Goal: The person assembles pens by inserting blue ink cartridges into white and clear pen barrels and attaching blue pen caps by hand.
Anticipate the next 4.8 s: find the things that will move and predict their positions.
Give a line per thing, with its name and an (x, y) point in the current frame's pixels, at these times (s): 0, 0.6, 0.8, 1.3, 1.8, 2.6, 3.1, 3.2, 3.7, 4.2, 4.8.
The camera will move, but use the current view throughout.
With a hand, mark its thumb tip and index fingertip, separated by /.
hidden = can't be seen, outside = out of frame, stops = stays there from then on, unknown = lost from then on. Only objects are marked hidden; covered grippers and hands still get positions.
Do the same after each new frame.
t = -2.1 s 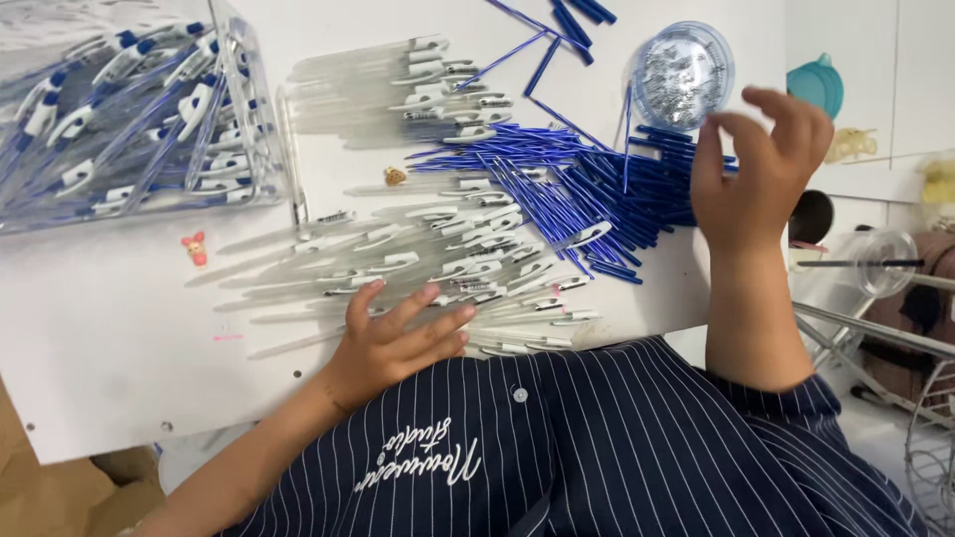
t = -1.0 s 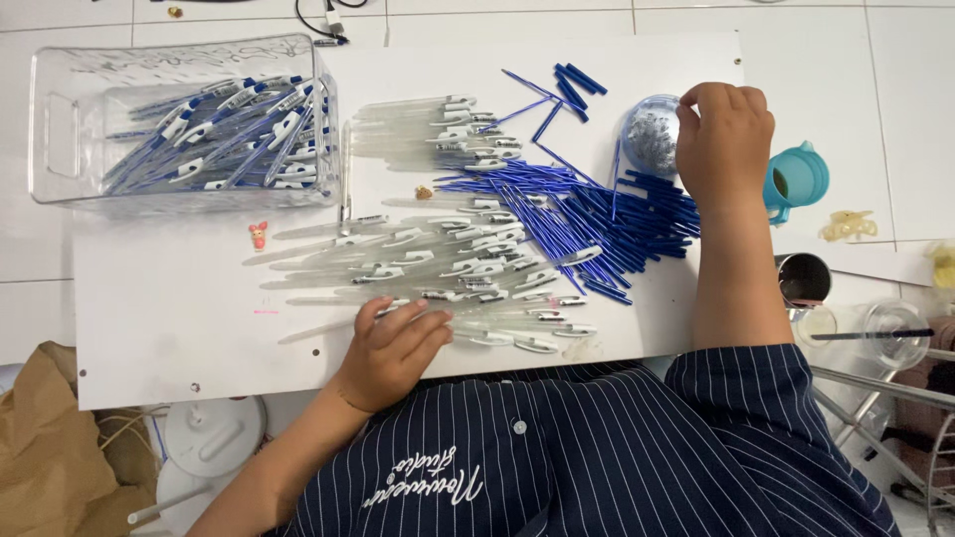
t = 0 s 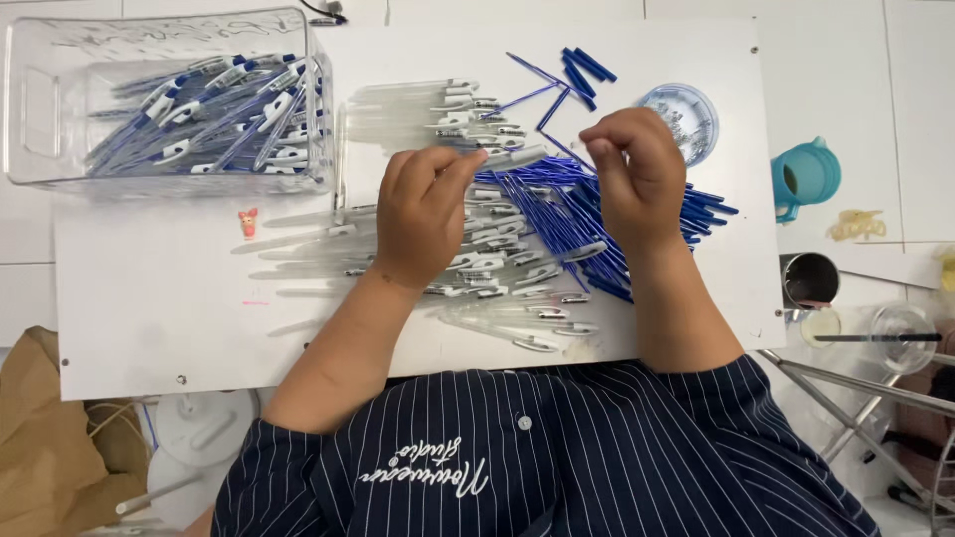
clear pen barrel with white clip: (485, 161) (493, 172) (488, 171) (459, 152) (473, 163) (503, 191) (490, 179) (476, 172) (493, 180) (501, 191) (503, 193)
thin blue ink cartridge: hidden hidden hidden hidden (549, 193) (646, 127) (556, 142) hidden hidden hidden hidden
dark blue pen cap: hidden hidden hidden hidden hidden hidden hidden hidden (604, 171) (583, 165) (565, 174)
small metal spring: (576, 143) (559, 157) (552, 157) hidden hidden hidden hidden hidden hidden hidden hidden
left hand: (461, 166)/(481, 154) (465, 176)/(489, 162) (461, 172)/(484, 161) (438, 162)/(458, 146) (471, 175)/(467, 161) (496, 204)/(503, 189) (481, 193)/(489, 188) (467, 187)/(476, 181) (482, 193)/(483, 192) (492, 203)/(497, 187) (494, 205)/(501, 190)
right hand: (597, 134)/(583, 134) (572, 143)/(560, 151) (561, 146)/(556, 155) (535, 187)/(542, 180) (538, 193)/(534, 189) (621, 138)/(589, 144) (584, 147)/(572, 111) (601, 138)/(607, 151) (595, 173)/(599, 172) (575, 167)/(573, 158) (571, 160)/(556, 158)

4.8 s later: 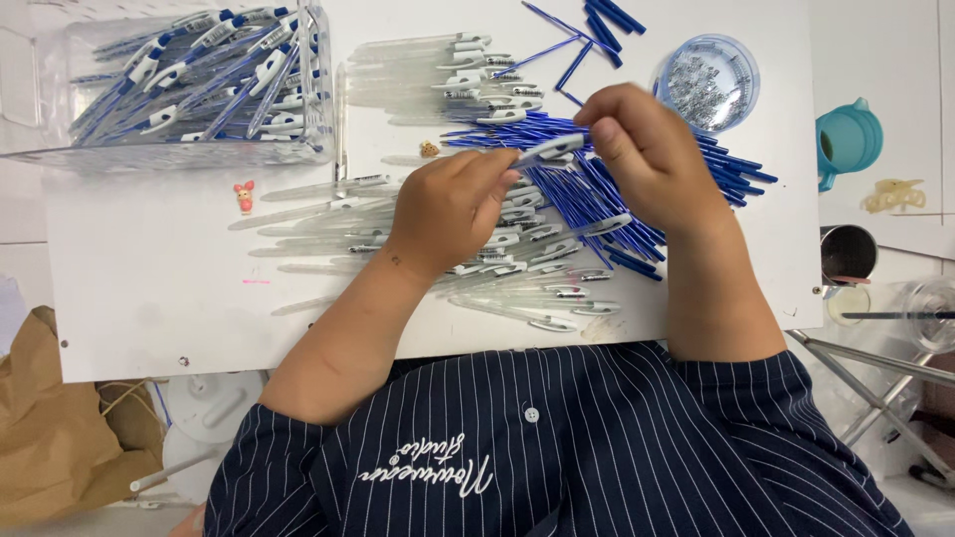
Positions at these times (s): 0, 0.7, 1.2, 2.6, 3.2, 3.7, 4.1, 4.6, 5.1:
clear pen barrel with white clip: (521, 161) (523, 164) (210, 42) hidden hidden hidden hidden hidden hidden
clear pen barrel with white clip: hidden hidden hidden (518, 176) (503, 151) (508, 155) (511, 156) (509, 159) (529, 173)
small metal spring: hidden hidden hidden hidden hidden hidden hidden (715, 52) (598, 105)
left hand: (510, 175)/(518, 158) (513, 180)/(521, 163) (201, 69)/(204, 31) (521, 178)/(539, 153) (500, 149)/(511, 134) (507, 157)/(516, 137) (510, 158)/(519, 139) (512, 159)/(521, 139) (539, 178)/(546, 155)
right hand: (599, 123)/(581, 121) (589, 109)/(593, 178) (740, 31)/(697, 44) (716, 57)/(710, 55) (715, 76)/(706, 83) (713, 66)/(712, 59) (710, 60)/(702, 68) (713, 54)/(719, 53) (600, 106)/(609, 97)

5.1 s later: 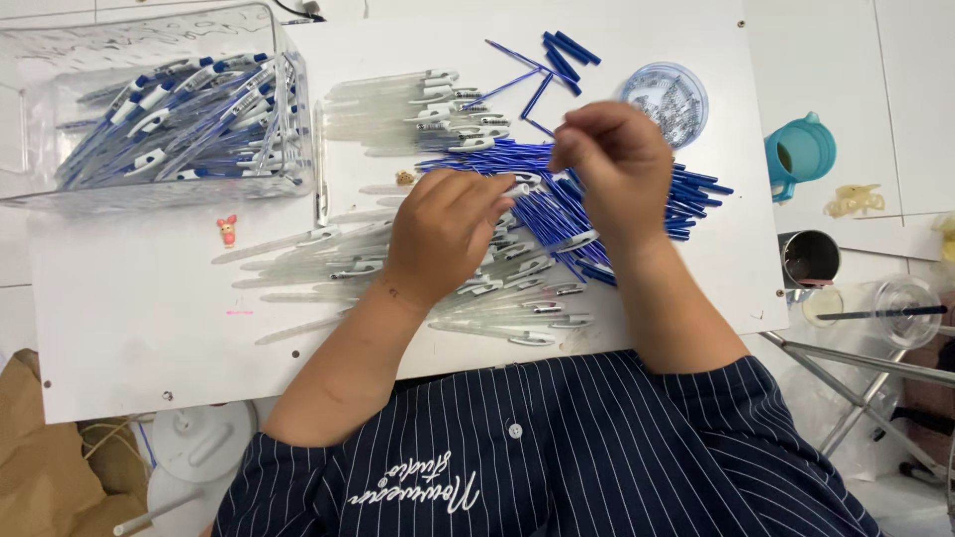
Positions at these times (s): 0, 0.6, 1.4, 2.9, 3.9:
clear pen barrel with white clip: (498, 197) (506, 197) (461, 185) (460, 179) (478, 189)
small metal spring: (558, 133) (535, 179) hidden hidden hidden
left hand: (509, 202)/(513, 180) (513, 203)/(515, 182) (473, 186)/(464, 170) (463, 184)/(491, 153) (495, 200)/(487, 173)
right hand: (560, 134)/(567, 125) (540, 154)/(553, 150) (543, 145)/(539, 136) (595, 120)/(556, 129) (624, 83)/(626, 67)

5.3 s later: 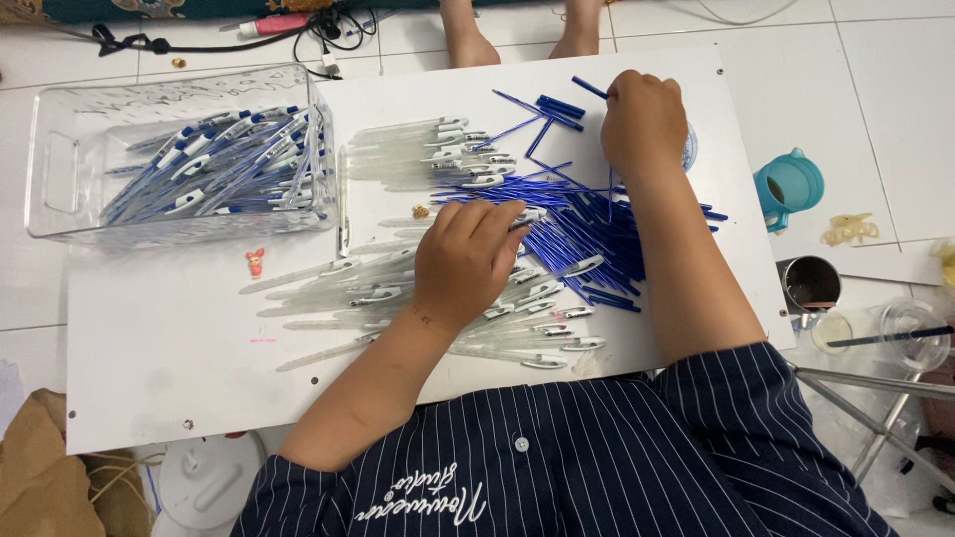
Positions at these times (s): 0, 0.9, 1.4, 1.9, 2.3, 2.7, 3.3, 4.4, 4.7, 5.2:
dark blue pen cap: (594, 90) (579, 191) (574, 194) (561, 198) (546, 209) hidden hidden hidden hidden hidden
left hand: (524, 229)/(520, 207) (521, 230)/(527, 205) (523, 229)/(523, 195) (514, 224)/(521, 192) (515, 226)/(523, 195) (514, 232)/(527, 205) (508, 226)/(516, 193) (381, 223)/(383, 200) (354, 235)/(338, 236) (344, 246)/(334, 205)
right hand: (626, 97)/(614, 101) (556, 204)/(556, 195) (551, 206)/(546, 193) (534, 215)/(533, 190) (544, 201)/(543, 199) (544, 194)/(544, 246) (537, 198)/(542, 210) (654, 127)/(645, 135) (682, 127)/(682, 132) (645, 148)/(646, 139)

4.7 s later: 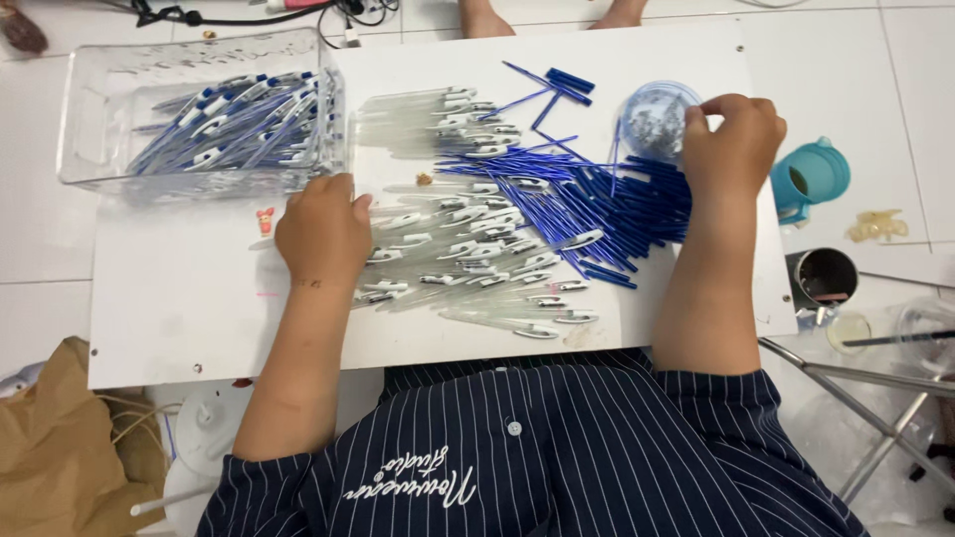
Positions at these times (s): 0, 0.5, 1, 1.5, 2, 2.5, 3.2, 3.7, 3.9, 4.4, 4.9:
clear pen barrel with white clip: (352, 155) (361, 159) (366, 156) hidden (391, 203) hidden hidden hidden (484, 162) (495, 179) (492, 176)
small metal spring: hidden hidden hidden hidden hidden hidden hidden hidden (575, 146) (531, 186) hidden
left hand: (363, 202)/(348, 202) (353, 213)/(346, 172) (337, 194)/(337, 170) (392, 266)/(373, 228) (330, 151)/(349, 166) (345, 185)/(378, 175) (575, 447)/(522, 474) (488, 197)/(537, 153) (497, 195)/(518, 146) (508, 191)/(521, 180) (513, 191)/(522, 178)
right hand: (699, 107)/(698, 113) (659, 128)/(661, 119) (658, 133)/(666, 124) (666, 120)/(662, 119) (670, 124)/(658, 122) (690, 98)/(688, 108) (673, 106)/(675, 112) (667, 98)/(663, 89) (581, 142)/(585, 121) (537, 181)/(531, 180) (533, 193)/(535, 163)

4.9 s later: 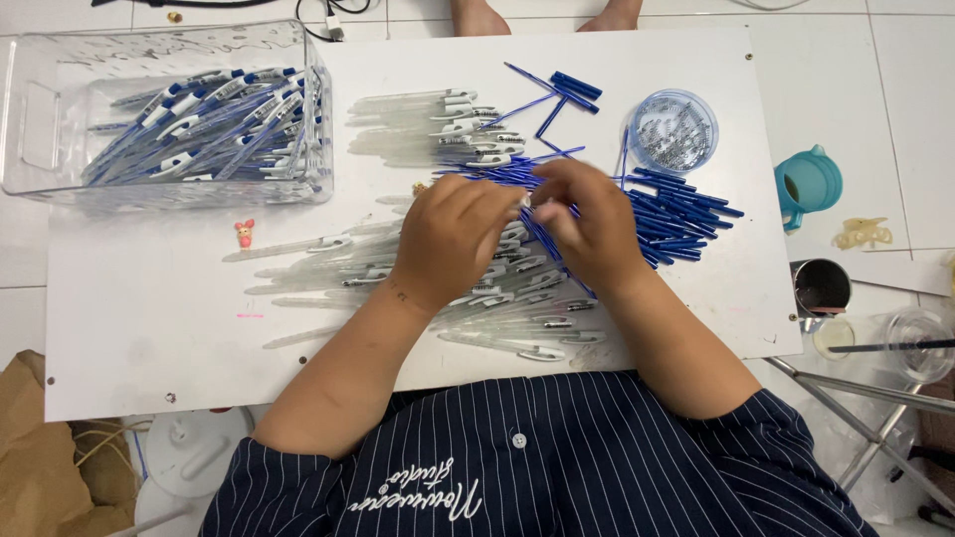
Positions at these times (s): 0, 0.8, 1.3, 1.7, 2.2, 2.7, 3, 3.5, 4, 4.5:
clear pen barrel with white clip: (504, 209) (482, 191) (500, 200) (510, 210) (515, 213) (513, 211) (512, 211) (508, 204) (503, 202) (483, 195)
thin blue ink cartridge: hidden hidden hidden hidden hidden (558, 194) (583, 179) (622, 168) (547, 179) hidden
left hand: (511, 205)/(522, 191) (494, 192)/(495, 171) (510, 202)/(513, 183) (517, 211)/(523, 191) (523, 214)/(531, 192) (522, 216)/(521, 180) (524, 214)/(526, 192) (518, 209)/(521, 192) (514, 207)/(513, 190) (492, 201)/(490, 186)
right hand: (534, 208)/(533, 173) (539, 227)/(534, 218) (530, 224)/(529, 216) (528, 223)/(531, 215) (525, 220)/(525, 209) (561, 175)/(556, 157) (579, 188)/(568, 149) (596, 171)/(568, 172) (541, 211)/(552, 154) (630, 183)/(624, 169)

